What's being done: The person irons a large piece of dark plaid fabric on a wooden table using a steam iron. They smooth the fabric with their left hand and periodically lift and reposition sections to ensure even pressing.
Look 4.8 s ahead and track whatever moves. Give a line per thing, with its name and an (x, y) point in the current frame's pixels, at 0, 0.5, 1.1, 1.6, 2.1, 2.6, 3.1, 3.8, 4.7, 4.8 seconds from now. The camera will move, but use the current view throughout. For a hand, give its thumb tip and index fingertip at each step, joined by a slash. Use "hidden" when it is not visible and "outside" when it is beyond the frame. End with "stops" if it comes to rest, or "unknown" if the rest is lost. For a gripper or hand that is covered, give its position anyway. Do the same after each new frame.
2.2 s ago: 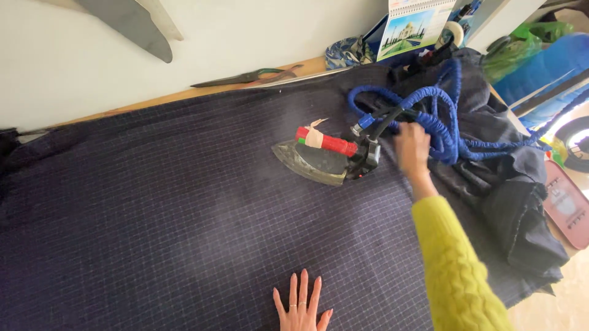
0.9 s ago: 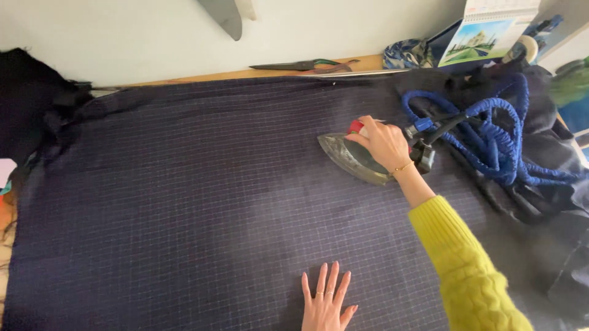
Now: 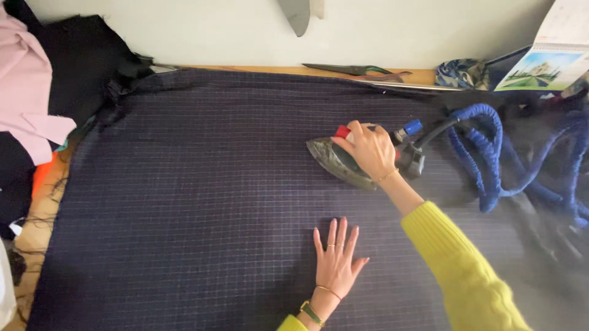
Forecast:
steam iron with red handle and blue hose: (359, 156) (333, 118) (342, 137) (384, 220) (402, 229) (395, 220) (382, 292) outside outside outside
left hand: (367, 259)/(357, 227) (366, 257)/(355, 225) (364, 263)/(362, 238) outside/(383, 317) outside outside outside outside outside outside
right hand: (333, 139)/(351, 131) (306, 93)/(329, 93) (319, 118)/(338, 115) (367, 220)/(383, 205) (384, 214)/(407, 212) (377, 206)/(397, 201) (361, 299)/(387, 288) outside outside outside

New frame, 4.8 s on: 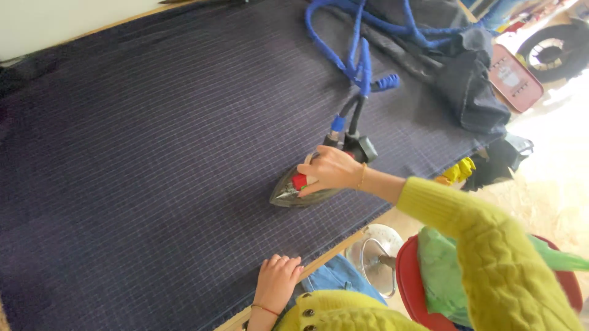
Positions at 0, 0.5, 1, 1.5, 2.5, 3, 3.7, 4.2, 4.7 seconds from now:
steam iron with red handle and blue hose: (318, 177) (404, 167) (406, 160) (385, 104) (392, 150) (393, 146) (396, 109) (418, 149) (409, 144)
left hand: (302, 268)/(300, 263) (321, 236)/(316, 207) (332, 225)/(326, 195) (332, 224)/(326, 195) (331, 219)/(324, 188) (331, 218)/(323, 188) (330, 219)/(323, 190) (329, 218)/(324, 189) (330, 219)/(329, 191)
right hand: (299, 197)/(306, 170) (391, 178)/(403, 156) (387, 167)/(408, 152) (363, 87)/(385, 86) (376, 162)/(393, 144) (373, 153)/(392, 136) (376, 101)/(396, 95) (402, 160)/(415, 139) (391, 143)/(412, 133)

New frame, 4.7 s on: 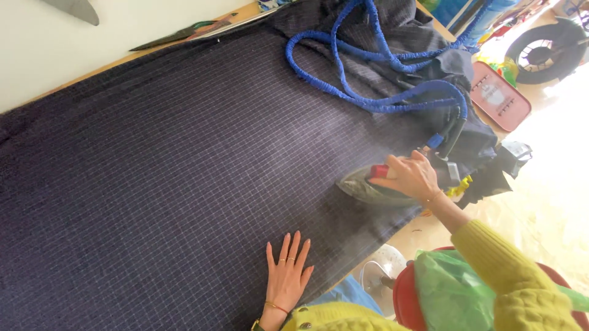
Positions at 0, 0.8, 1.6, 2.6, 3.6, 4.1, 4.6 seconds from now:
steam iron with red handle and blue hose: (391, 181) (302, 160) (288, 179) (293, 183) (389, 210) (342, 169) (245, 158)
left hand: (313, 267)/(309, 239) (311, 266)/(294, 239) (305, 263)/(282, 240) (290, 262)/(267, 243) (317, 268)/(305, 239) (316, 269)/(302, 240) (307, 271)/(297, 246)
right hand: (372, 181)/(394, 169) (275, 163)/(294, 146) (269, 189)/(276, 168) (263, 184)/(282, 170) (374, 231)/(387, 207) (322, 176)/(337, 158) (210, 157)/(233, 141)

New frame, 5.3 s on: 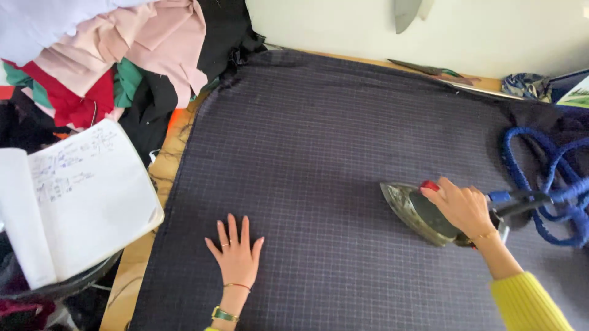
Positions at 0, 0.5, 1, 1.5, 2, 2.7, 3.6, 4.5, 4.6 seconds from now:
steam iron with red handle and blue hose: (437, 213) (385, 165) stops
dark plaid fabric: (341, 198) (341, 198) (320, 183) (321, 180) (314, 175) (329, 182) (336, 188) (323, 165) (323, 165)
left hand: (262, 239)/(246, 218) (226, 148)/(205, 132) (202, 136)/(196, 148) (200, 134)/(194, 145) (194, 136)/(191, 149) (207, 165)/(204, 179) (258, 115)/(250, 116) (310, 190)/(302, 166) (308, 188)/(300, 168)
right hand: (425, 191)/(445, 199) (390, 94)/(389, 85) (386, 80)/(385, 66) (388, 83)/(387, 70) (381, 82)/(381, 68) (426, 83)/(436, 90) (378, 118)/(380, 113) (404, 126)/(399, 113) (404, 131)/(400, 118)

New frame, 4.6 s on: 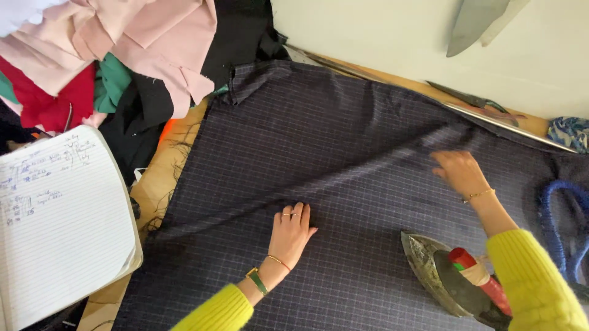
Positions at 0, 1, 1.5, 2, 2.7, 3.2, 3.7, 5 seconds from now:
steam iron with red handle and blue hose: (457, 278) (457, 278) (457, 278) (457, 278) (457, 278) (460, 302) (412, 226) (392, 171)
dark plaid fabric: (336, 207) (339, 209) (342, 225) (347, 227) (357, 236) stops
left hand: (315, 230)/(309, 207) (306, 234)/(314, 233) (331, 274)/(330, 269) (336, 199)/(332, 182) (286, 142)/(276, 121) (342, 244)/(345, 219) (348, 283)/(345, 252) (343, 283)/(337, 254)
right hand: (433, 172)/(430, 156) (454, 171)/(456, 182) (484, 213)/(482, 213) (429, 178)/(428, 166) (460, 235)/(458, 224) (456, 302)/(461, 284) (398, 225)/(402, 190) (373, 162)/(392, 149)

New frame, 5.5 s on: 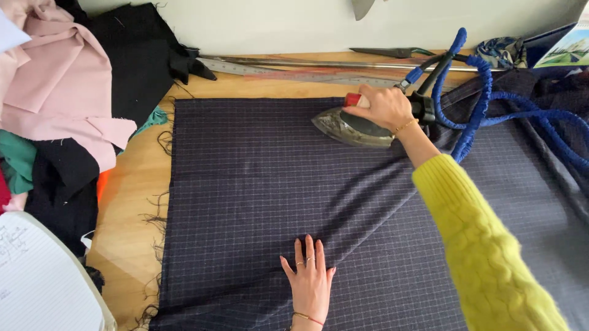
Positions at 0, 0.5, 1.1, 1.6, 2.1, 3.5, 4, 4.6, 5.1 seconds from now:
steam iron with red handle and blue hose: (370, 120) (363, 115) (351, 117) (337, 147) (272, 175) (280, 205) (226, 196) (231, 203) (268, 247)
left hand: (334, 269)/(318, 241) (335, 269)/(319, 241) (336, 273)/(319, 241) (337, 273)/(320, 242) (340, 276)/(322, 245) (283, 283)/(257, 265) (281, 283)/(256, 267) (282, 286)/(256, 270) (286, 295)/(260, 278)
right hand: (346, 110)/(365, 97) (339, 99)/(360, 87) (326, 103)/(348, 95) (317, 154)/(331, 135) (238, 178)/(261, 161) (246, 212)/(268, 195) (184, 199)/(206, 172) (193, 210)/(210, 181) (235, 270)/(255, 244)

